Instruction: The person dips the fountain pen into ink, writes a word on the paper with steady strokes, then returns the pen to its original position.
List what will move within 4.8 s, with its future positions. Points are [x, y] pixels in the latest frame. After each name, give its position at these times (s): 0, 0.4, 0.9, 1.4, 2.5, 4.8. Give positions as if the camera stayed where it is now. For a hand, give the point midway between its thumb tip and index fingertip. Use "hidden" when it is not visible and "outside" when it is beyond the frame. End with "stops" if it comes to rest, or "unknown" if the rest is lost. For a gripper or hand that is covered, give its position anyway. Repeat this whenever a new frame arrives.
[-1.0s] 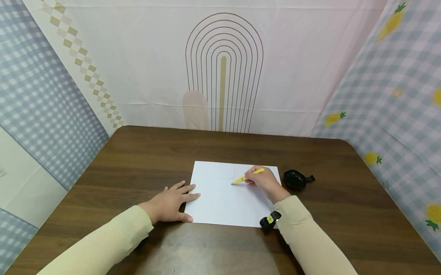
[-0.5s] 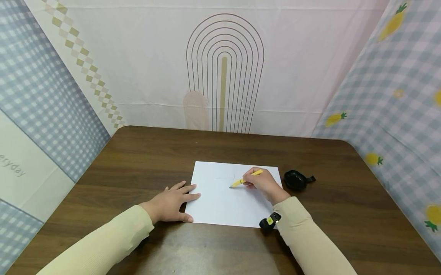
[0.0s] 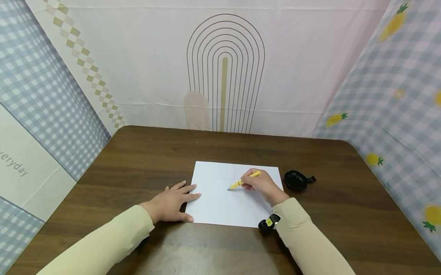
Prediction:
yellow fountain pen: [244, 181] [243, 182] [240, 184] [237, 185] [235, 187] [251, 174]
right hand: [243, 180] [242, 181] [240, 183] [237, 184] [234, 185] [250, 172]

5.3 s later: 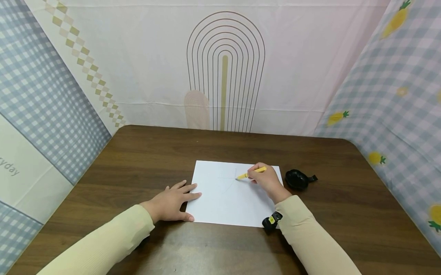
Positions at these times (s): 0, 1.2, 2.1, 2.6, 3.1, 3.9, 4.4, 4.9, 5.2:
yellow fountain pen: [251, 174] [255, 179] [260, 182] [264, 185] [267, 186] [271, 188] [274, 183] [280, 179] [283, 177]
right hand: [250, 172] [254, 178] [259, 181] [263, 184] [265, 186] [269, 188] [272, 183] [277, 178] [281, 176]

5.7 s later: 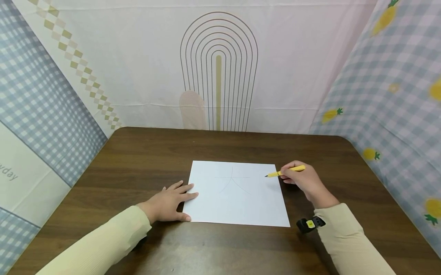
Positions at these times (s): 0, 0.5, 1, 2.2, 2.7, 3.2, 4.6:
yellow fountain pen: [285, 172] [293, 170] [301, 170] [317, 171] [321, 172] [323, 173] [323, 177]
right hand: [283, 170] [290, 169] [296, 168] [314, 168] [317, 169] [321, 170] [322, 174]

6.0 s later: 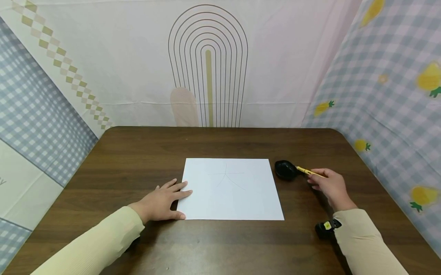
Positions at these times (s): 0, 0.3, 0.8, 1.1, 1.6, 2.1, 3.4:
yellow fountain pen: [313, 173] [312, 174] [312, 175] [311, 175] [310, 178] [308, 180] [306, 180]

